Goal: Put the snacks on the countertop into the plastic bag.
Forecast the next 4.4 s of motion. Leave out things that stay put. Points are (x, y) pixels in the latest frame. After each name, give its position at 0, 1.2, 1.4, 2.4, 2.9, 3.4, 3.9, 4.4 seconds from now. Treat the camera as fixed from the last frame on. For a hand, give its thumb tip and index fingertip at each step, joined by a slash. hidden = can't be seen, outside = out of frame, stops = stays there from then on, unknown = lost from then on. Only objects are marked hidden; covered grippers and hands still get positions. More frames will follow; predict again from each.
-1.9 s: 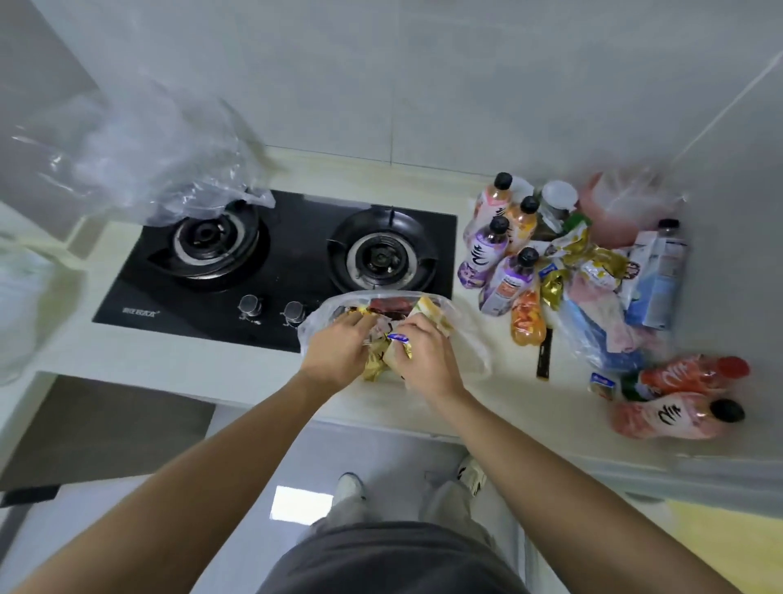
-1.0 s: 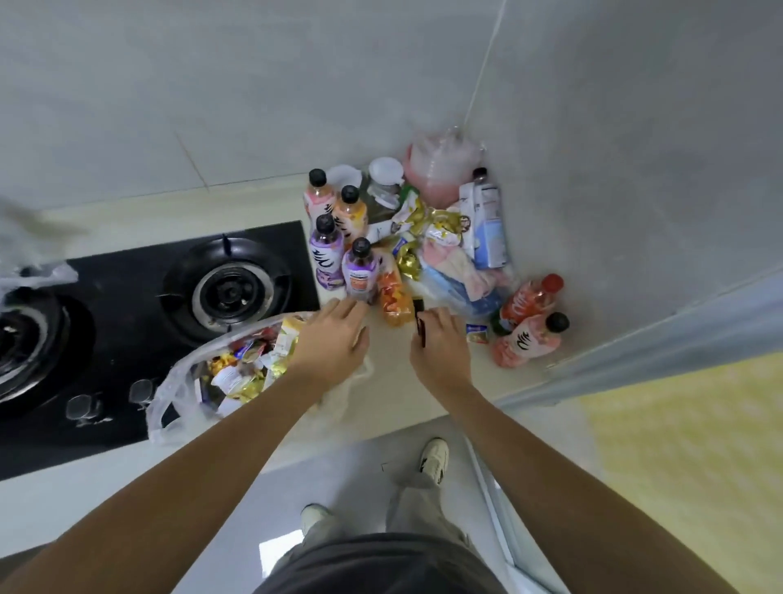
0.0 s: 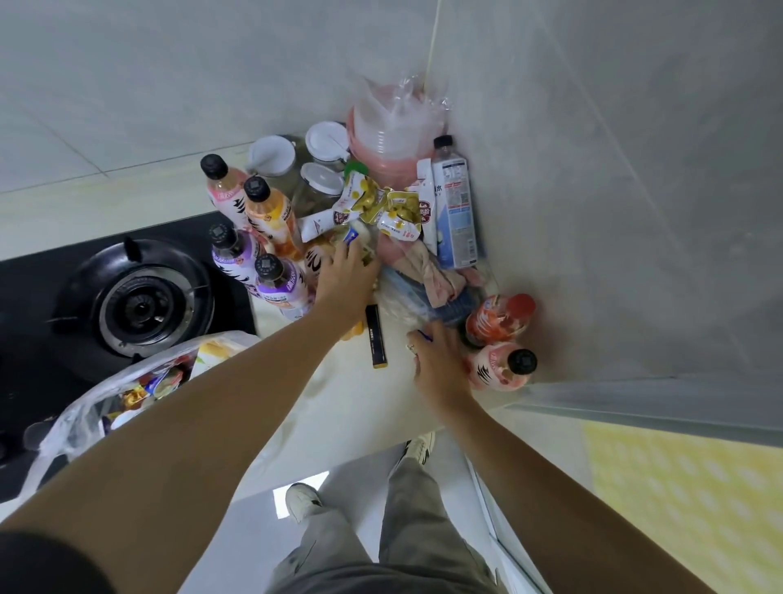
small blue and tan snack packet: (423, 336) (211, 406) (169, 417) hidden hidden hidden hidden hidden
small gold foil snack: (365, 255) (170, 408) (139, 423) hidden hidden hidden hidden hidden
gold and white snack packet: (360, 198) (360, 198) (360, 198) (360, 198) (360, 198) (362, 193) (361, 204) (322, 268)
gold and white snack packet: (399, 213) (399, 213) (399, 213) (399, 213) (399, 213) (395, 193) (385, 205) (359, 259)
left hand: (362, 295)/(369, 264) (136, 444)/(134, 430) (104, 458)/(102, 441) (209, 393)/(199, 369) (352, 277)/(345, 246) (360, 206)/(349, 173) (340, 217)/(345, 192) (302, 296)/(312, 255)
right hand: (424, 370)/(415, 349) (216, 417)/(210, 389) (175, 432)/(172, 408) (266, 368)/(271, 346) (365, 260)/(378, 240) (381, 244)/(388, 205) (385, 244)/(391, 246) (369, 292)/(361, 265)

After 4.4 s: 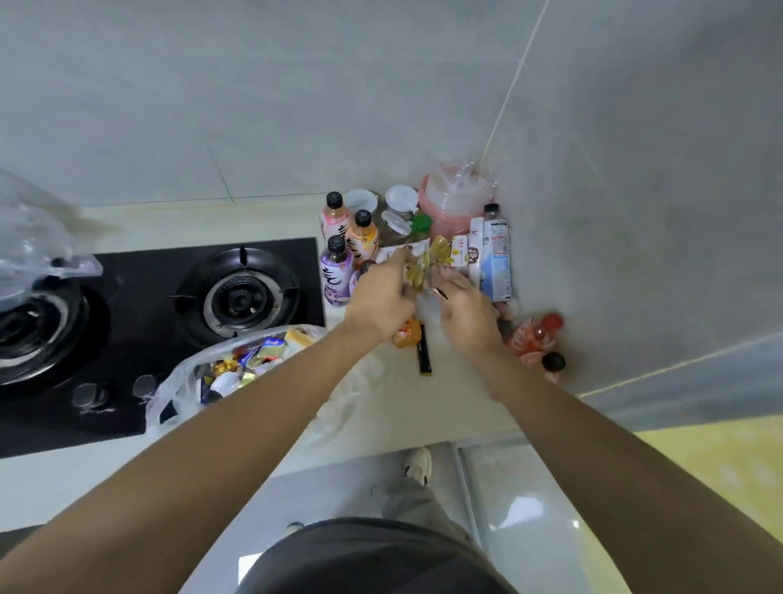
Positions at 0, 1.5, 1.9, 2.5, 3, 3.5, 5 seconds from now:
translucent plastic bag with red logo: (239, 374) (239, 374) (239, 374) (259, 397) (240, 390) (208, 388) (262, 380)
gold and white snack packet: (414, 272) (225, 371) (216, 380) (216, 380) hidden hidden hidden
gold and white snack packet: (436, 272) (272, 357) (275, 358) (275, 358) hidden hidden hidden
left hand: (401, 286)/(411, 260) (229, 374)/(213, 364) (222, 378)/(202, 367) (158, 403)/(166, 418) (116, 347)/(124, 361) outside (307, 279)/(305, 254)
right hand: (443, 294)/(437, 276) (282, 370)/(277, 347) (312, 369)/(312, 347) (328, 352)/(333, 368) (297, 294)/(302, 311) (284, 223)/(271, 249) (423, 285)/(424, 290)

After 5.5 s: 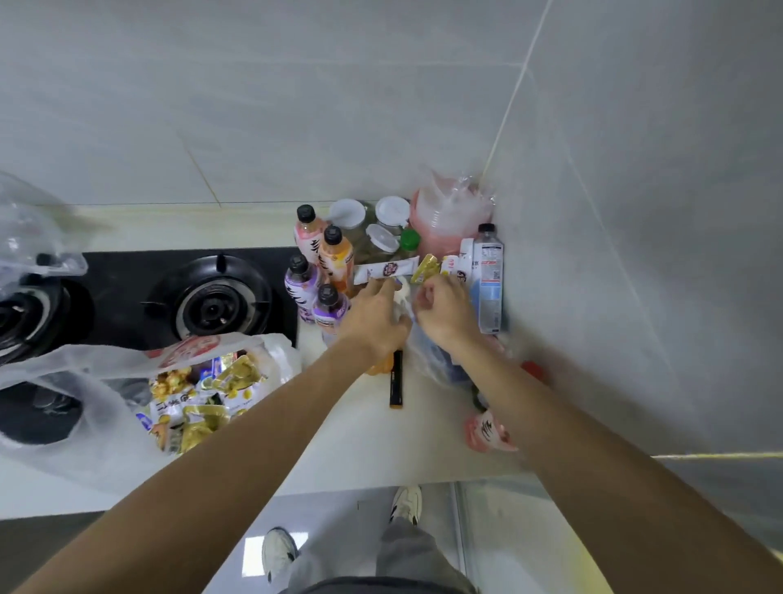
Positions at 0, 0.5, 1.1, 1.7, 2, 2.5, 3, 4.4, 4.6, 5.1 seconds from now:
translucent plastic bag with red logo: (171, 404) (171, 404) (171, 404) (171, 404) (171, 404) (171, 404) (171, 404) (172, 456) (167, 462) (162, 467)
long white sachet with dark red emblem: (388, 269) (404, 265) (401, 277) (404, 286) (401, 291) (384, 286) (167, 352) (142, 459) (130, 467) (96, 492)
gold and white snack packet: (434, 267) (434, 260) (412, 295) (422, 307) (423, 308) (433, 305) (238, 318) (205, 441) (211, 450) (222, 429)
left hand: (403, 314)/(398, 284) (400, 295)/(393, 270) (387, 295)/(383, 278) (397, 307)/(383, 299) (395, 304)/(373, 295) (365, 307)/(355, 304) (139, 388)/(132, 396) (123, 468)/(114, 455) (107, 482)/(93, 483) (75, 507)/(58, 515)
right hand: (417, 305)/(422, 301) (411, 292)/(432, 264) (416, 310)/(426, 286) (431, 316)/(439, 308) (426, 306)/(437, 302) (430, 320)/(435, 310) (221, 344)/(232, 322) (221, 444)/(224, 433) (222, 456)/(229, 434) (239, 445)/(238, 431)

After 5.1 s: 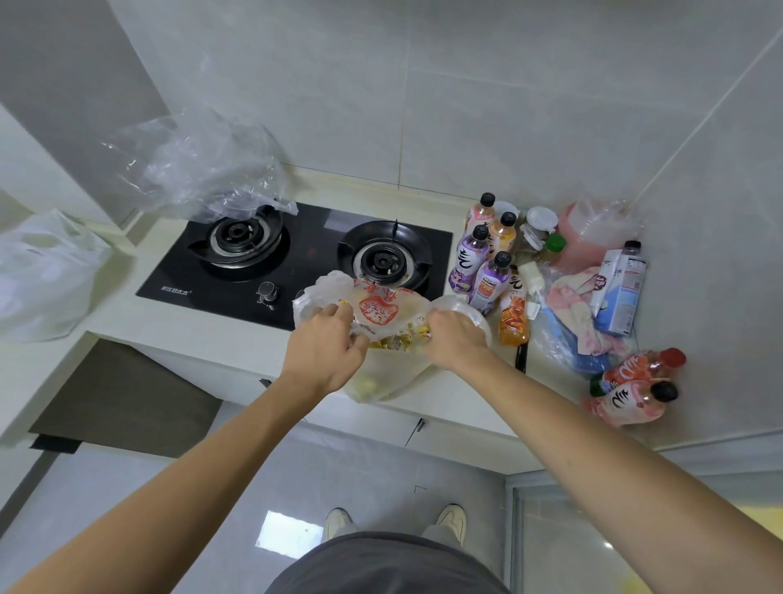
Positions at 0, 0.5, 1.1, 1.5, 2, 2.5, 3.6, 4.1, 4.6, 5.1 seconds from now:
gold and white snack packet: (420, 328) (434, 314) (438, 301) (415, 317) (402, 318) (408, 322) hidden hidden hidden hidden
black stick sachet: (521, 354) (521, 354) (521, 354) (521, 354) (521, 354) (521, 354) (527, 339) (518, 354) (516, 367) (521, 348)
small white snack packet: (532, 310) (532, 310) (532, 310) (532, 310) (532, 310) (532, 310) (532, 310) (533, 321) (530, 332) (551, 304)
left hand: (356, 332)/(345, 334) (358, 331)/(345, 340) (341, 334)/(333, 337) (342, 335)/(334, 338) (388, 339)/(367, 323) (396, 352)/(386, 341) (544, 356)/(530, 351) (525, 377)/(524, 357) (507, 373)/(508, 357) (523, 356)/(523, 346)
right hand: (433, 341)/(431, 333) (446, 324)/(448, 313) (437, 315)/(447, 321) (435, 319)/(441, 313) (405, 331)/(413, 313) (411, 335)/(410, 319) (553, 318)/(550, 303) (549, 331)/(535, 316) (541, 341)/(535, 327) (557, 307)/(563, 296)

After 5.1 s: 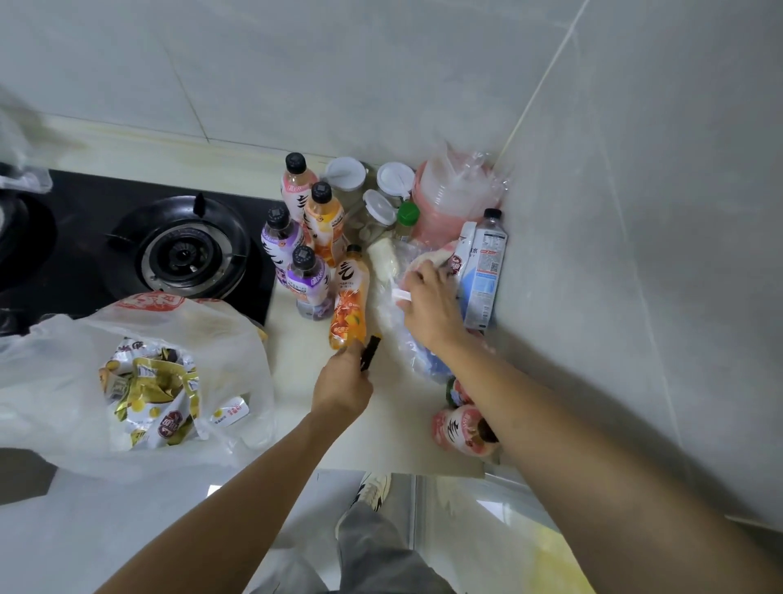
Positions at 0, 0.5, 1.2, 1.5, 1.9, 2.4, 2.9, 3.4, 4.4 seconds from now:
translucent plastic bag with red logo: (147, 389) (147, 389) (147, 389) (147, 389) (147, 389) (147, 389) (147, 389) (147, 389) (128, 407)
black stick sachet: (368, 354) (368, 298) (345, 320) (320, 339) (166, 400) (132, 415) (116, 350) (143, 354) (143, 354)
long white sachet with dark red emblem: (458, 260) (435, 240) (412, 259) (388, 306) (209, 375) (146, 446) (167, 383) (182, 406) hidden
small white snack packet: (401, 295) (426, 267) (422, 274) hidden hidden hidden hidden hidden hidden
left hand: (359, 373)/(361, 358) (372, 316)/(367, 300) (350, 331)/(343, 301) (316, 362)/(311, 336) (111, 460)/(109, 437) (78, 482)/(78, 479) (116, 405)/(124, 398) (65, 419)/(61, 369) outside
right hand: (402, 303)/(410, 287) (426, 269)/(438, 263) (418, 278)/(429, 276) (387, 320)/(400, 317) (203, 408)/(215, 416) (136, 470)/(127, 475) (165, 386)/(186, 372) (253, 407)/(251, 374) (258, 382)/(263, 377)

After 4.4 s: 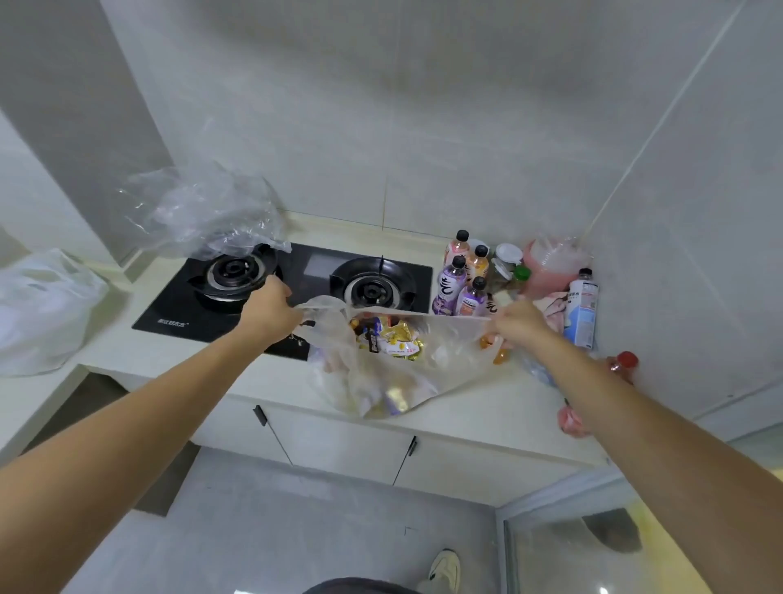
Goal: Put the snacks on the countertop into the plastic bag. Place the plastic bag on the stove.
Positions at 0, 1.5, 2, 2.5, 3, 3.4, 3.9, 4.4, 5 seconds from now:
translucent plastic bag with red logo: (385, 358) (342, 259) (319, 207) (327, 209) (332, 234) stops
white plastic bag with green print: (44, 312) (44, 312) (44, 312) (44, 312) (44, 312) (44, 312) (44, 312) (10, 308) outside
left hand: (307, 313)/(289, 308) (316, 116)/(319, 118) (293, 92)/(293, 88) (292, 119)/(289, 114) (265, 129)/(264, 121) (140, 216)/(125, 201) outside outside outside
right hand: (488, 330)/(491, 328) (371, 127)/(365, 125) (332, 104)/(331, 95) (324, 131)/(322, 122) (310, 142)/(313, 136) (213, 205)/(213, 194) (28, 303)/(26, 286) (30, 299)/(56, 272) (22, 319)/outside

